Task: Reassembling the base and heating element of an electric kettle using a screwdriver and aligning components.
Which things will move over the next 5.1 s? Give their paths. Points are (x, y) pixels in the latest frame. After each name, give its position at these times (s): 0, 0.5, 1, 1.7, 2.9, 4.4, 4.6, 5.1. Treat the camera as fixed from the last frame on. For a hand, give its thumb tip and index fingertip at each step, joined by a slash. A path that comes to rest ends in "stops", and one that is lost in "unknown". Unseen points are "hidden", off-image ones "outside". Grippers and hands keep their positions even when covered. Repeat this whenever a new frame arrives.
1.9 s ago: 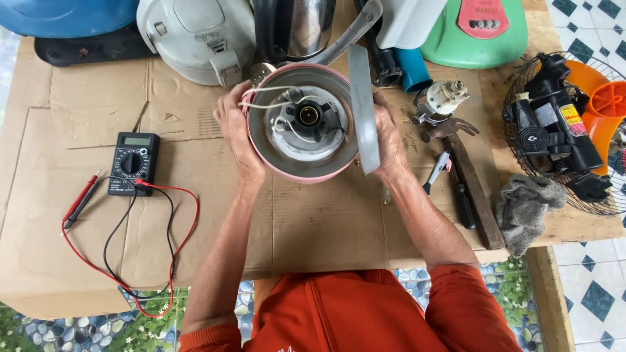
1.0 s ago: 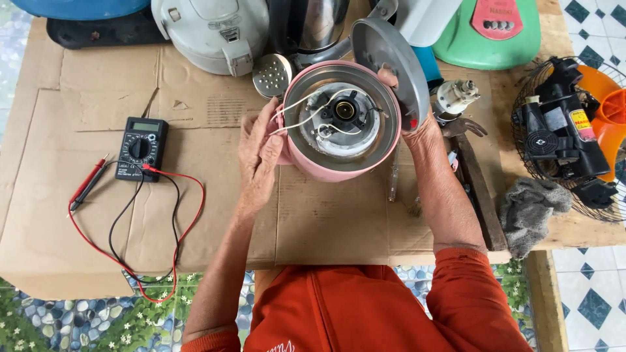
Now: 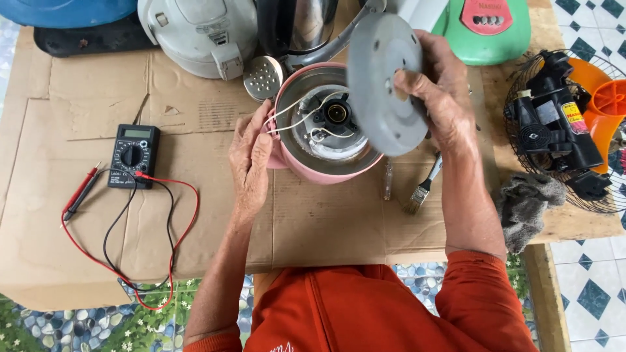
pink electric kettle body: (328, 125) (322, 138) (325, 143) (330, 140) (334, 121) (337, 124) (335, 124) (326, 129)
grey round kettle base cover: (387, 84) (362, 92) (348, 96) (341, 99) (414, 67) (406, 78) (405, 75) (379, 89)
left hand: (269, 137)/(270, 106) (265, 129)/(274, 106) (275, 129)/(273, 119) (275, 130)/(269, 113) (276, 131)/(273, 114) (280, 137)/(277, 120) stops
right hand: (397, 84)/(405, 36) (372, 88)/(397, 26) (359, 90)/(384, 29) (350, 91)/(374, 34) (419, 61)/(454, 3) (410, 80)/(430, 23) (409, 74)/(423, 19) (392, 87)/(412, 30)

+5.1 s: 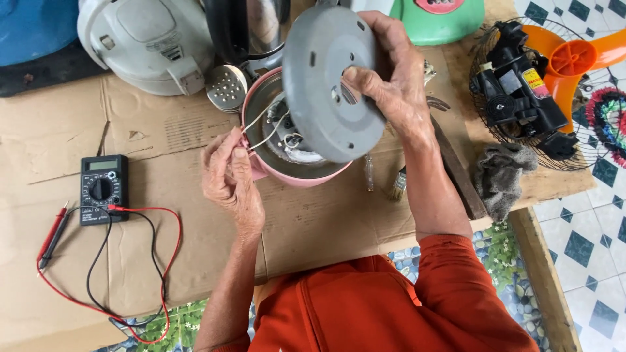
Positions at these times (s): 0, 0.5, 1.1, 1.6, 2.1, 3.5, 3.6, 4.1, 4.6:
pink electric kettle body: (291, 132) (296, 145) (296, 143) (298, 143) (292, 145) stops
grey round kettle base cover: (336, 85) (300, 110) (300, 113) (301, 113) (299, 116) (298, 123) stops
left hand: (244, 151)/(237, 133) (243, 151)/(236, 133) (242, 151)/(236, 131) (242, 151)/(237, 133) (242, 162)/(234, 128) (303, 188)/(243, 123) (302, 185)/(244, 124) (301, 181)/(247, 123) (296, 185)/(255, 125)
right hand: (348, 82)/(358, 21) (314, 94)/(324, 42) (313, 96)/(322, 52) (315, 96)/(322, 54) (310, 97)/(320, 55) (342, 102)/(319, 82) (343, 104)/(316, 89) (317, 187)/(312, 144) (322, 193)/(312, 152)

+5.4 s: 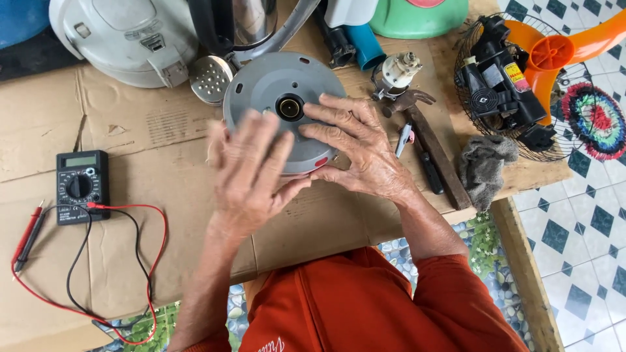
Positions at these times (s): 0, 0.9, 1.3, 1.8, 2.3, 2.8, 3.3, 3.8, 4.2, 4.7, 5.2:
pink electric kettle body: (282, 135) (283, 162) (287, 173) (285, 177) (285, 176) (271, 127) stops
grey round kettle base cover: (286, 110) (291, 159) (297, 176) (298, 194) (294, 192) (276, 113) stops
small silver screw: hidden hidden hidden hidden hidden hidden hidden hidden hidden (351, 125) (362, 118)
left hand: (312, 175)/(291, 132) (315, 217)/(304, 196) (315, 231)/(314, 217) (304, 235)/(314, 237) (302, 234)/(312, 234) (313, 167)/(293, 141) (308, 160)/(290, 132) (308, 163)/(290, 136) stops
right hand: (307, 182)/(303, 135) (303, 108)/(277, 91) (309, 135)/(287, 107) (314, 165)/(294, 131) (305, 160)/(284, 127) (280, 64)/(264, 54) (341, 105)/(332, 104) (331, 148)/(321, 137) (327, 147)/(324, 138) (354, 126)/(358, 119) (365, 120)/(363, 114)

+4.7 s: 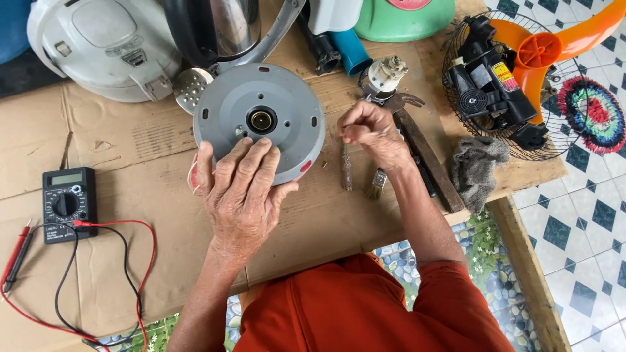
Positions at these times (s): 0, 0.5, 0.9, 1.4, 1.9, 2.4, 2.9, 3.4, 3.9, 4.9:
small silver screw: (341, 133) (351, 127) (351, 139) (328, 138) (328, 143) (297, 121) (263, 95) stops
right hand: (345, 134)/(348, 127) (353, 129)/(352, 123) (351, 147)/(355, 134) (329, 142)/(328, 133) (330, 148)/(330, 137) (302, 111)/(305, 107) (270, 97)/(266, 93) (269, 98)/(268, 95) (272, 90)/(272, 82) (257, 88)/(260, 69)

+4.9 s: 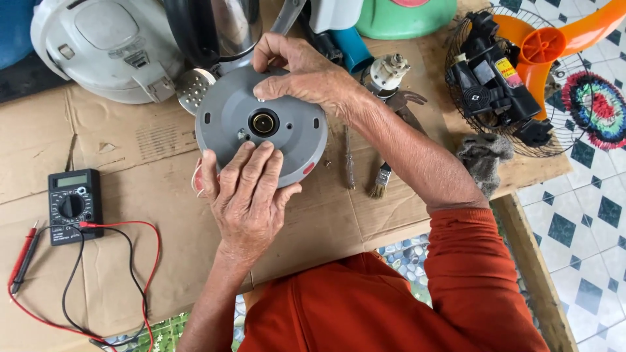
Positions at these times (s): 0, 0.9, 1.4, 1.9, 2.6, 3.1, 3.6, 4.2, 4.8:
clear-handled tester screwdriver: (349, 160) (349, 160) (349, 160) (349, 160) (352, 165) (360, 177) (353, 97) (290, 84) (291, 82)
right hand: (258, 94)/(260, 75) (336, 129)/(328, 123) (312, 155)/(319, 150) (347, 135)/(343, 130) (354, 186)/(350, 185) (367, 160)/(354, 160) (373, 71)/(403, 47) (307, 74)/(323, 34) (298, 79)/(317, 41)

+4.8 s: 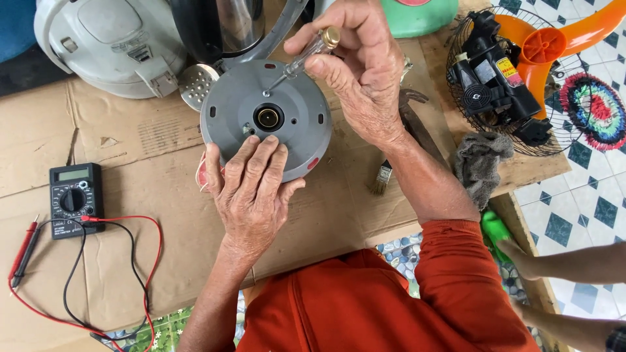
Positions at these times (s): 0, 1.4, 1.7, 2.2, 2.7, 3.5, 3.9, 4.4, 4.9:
clear-handled tester screwdriver: (303, 59) (299, 55) (299, 51) (294, 44) (302, 53) (270, 87) (264, 89) (261, 90) (260, 84)
right hand: (302, 68)/(322, 29) (285, 47)/(281, 8) (289, 38)/outside (272, 40)/(271, 9) (292, 47)/(292, 36) (262, 51)/(267, 56) (248, 57)/(243, 43) (241, 53)/(230, 39) (241, 51)/(230, 42)

